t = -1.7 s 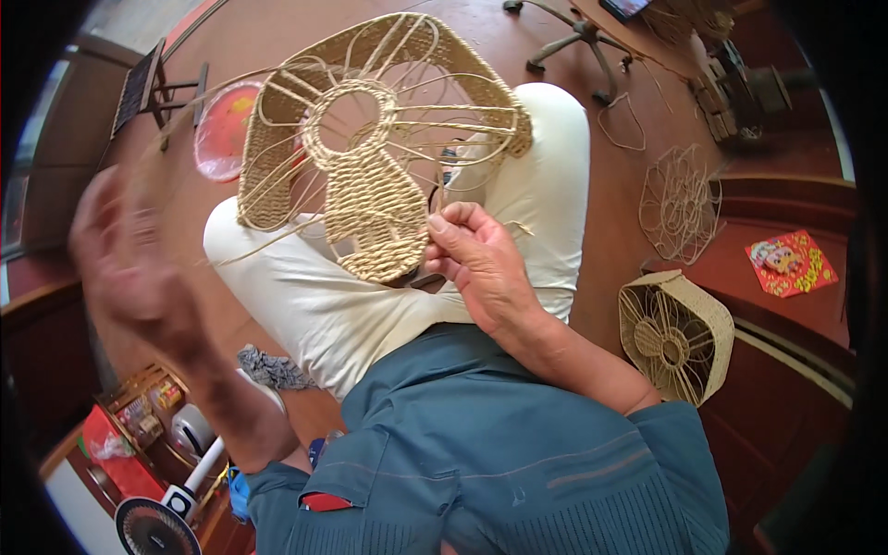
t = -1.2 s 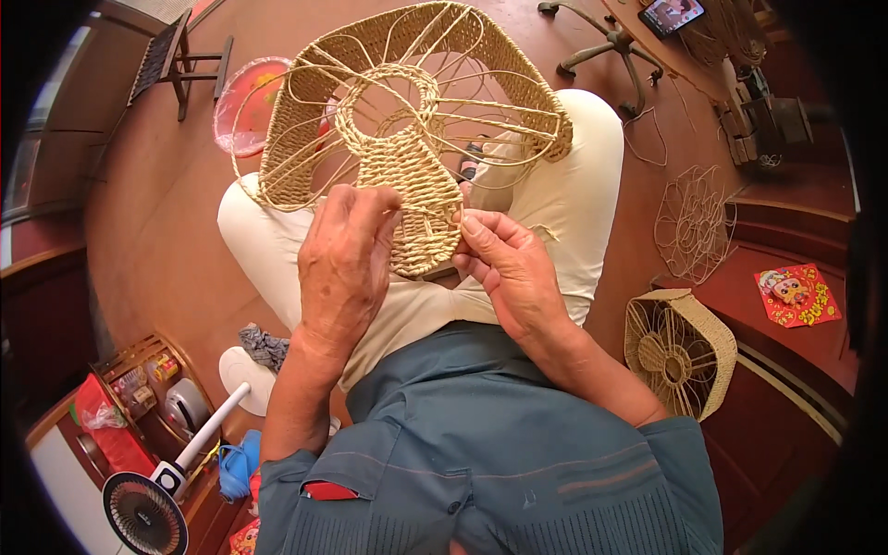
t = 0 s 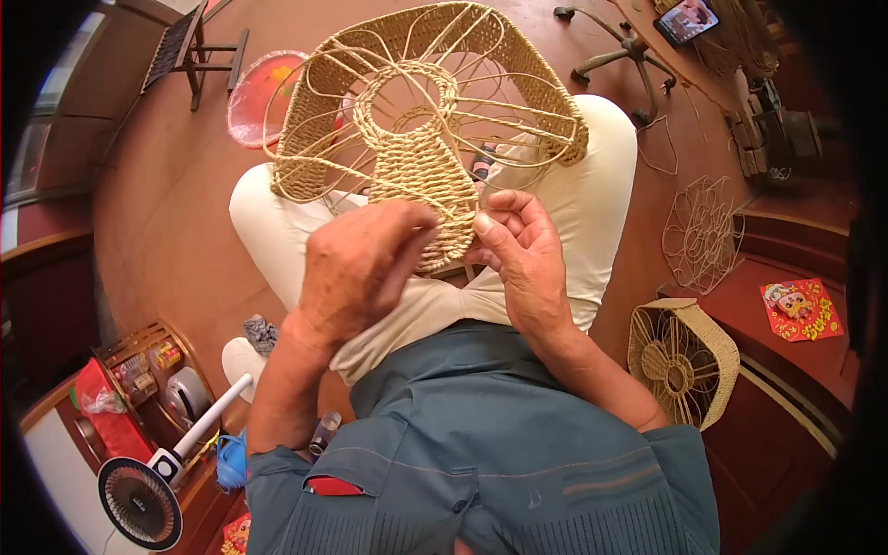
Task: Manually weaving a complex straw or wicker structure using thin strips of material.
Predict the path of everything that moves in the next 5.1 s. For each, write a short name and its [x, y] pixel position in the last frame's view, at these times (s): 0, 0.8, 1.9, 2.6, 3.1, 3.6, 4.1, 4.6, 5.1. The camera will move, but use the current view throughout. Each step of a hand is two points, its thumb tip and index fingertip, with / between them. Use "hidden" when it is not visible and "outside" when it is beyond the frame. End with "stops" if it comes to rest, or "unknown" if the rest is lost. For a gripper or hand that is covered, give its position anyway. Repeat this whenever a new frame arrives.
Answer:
twisted straw cord: [354, 169] [370, 180] [431, 194] [425, 190] [437, 190] [430, 183] [423, 184] [430, 188] [425, 182]
left hand: [428, 239]/[435, 215] [356, 187]/[354, 180] [405, 239]/[394, 206] [417, 236]/[429, 201] [396, 235]/[414, 198] [387, 236]/[377, 227] [412, 237]/[396, 231] [416, 241]/[411, 225] [423, 234]/[407, 206]
right hand: [481, 218]/[487, 198] [440, 219]/[442, 186] [441, 230]/[444, 191] [453, 235]/[454, 193] [454, 230]/[453, 185] [460, 232]/[454, 196] [455, 229]/[456, 189] [451, 235]/[458, 201] [448, 234]/[457, 196]

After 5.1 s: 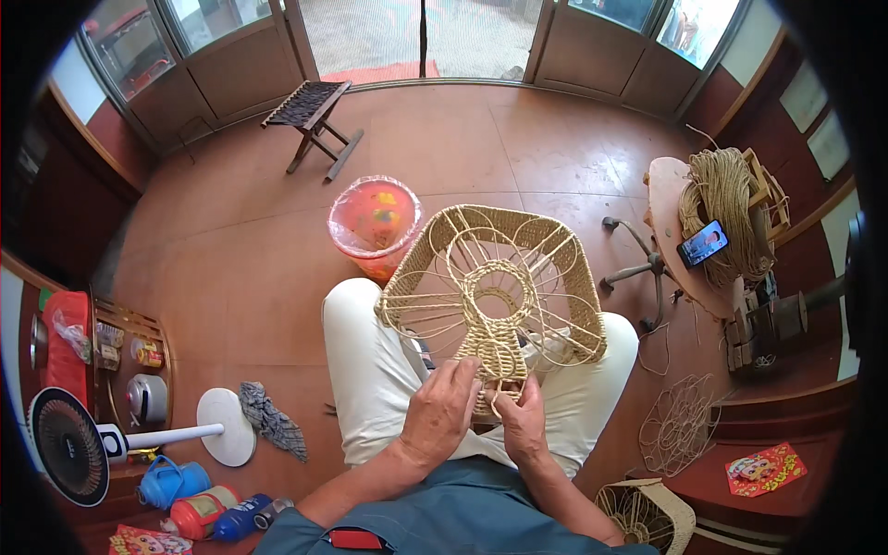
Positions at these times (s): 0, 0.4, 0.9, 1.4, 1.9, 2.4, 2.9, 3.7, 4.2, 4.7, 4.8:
twisted straw cord: [488, 350] [485, 350] [486, 362] [425, 363] [429, 326] [461, 425] [459, 426] [449, 436] [366, 372] [336, 365] [335, 367]
left hand: [477, 386]/[476, 363] [470, 392]/[472, 365] [481, 388]/[473, 372] [395, 353]/[394, 342] [393, 284]/[392, 273] [444, 385]/[445, 364] [449, 385]/[449, 359] [431, 387]/[439, 362] [287, 338]/[291, 333] [267, 321]/[272, 324] [275, 325]/[282, 329]
right hand: [490, 391]/[501, 366] [487, 394]/[499, 365] [490, 388]/[502, 368] [482, 401]/[487, 385] [462, 404]/[465, 385] [457, 402]/[464, 390] [456, 404]/[463, 392] [457, 402]/[472, 388] [456, 400]/[457, 384] [445, 397]/[437, 382] [442, 396]/[441, 389]

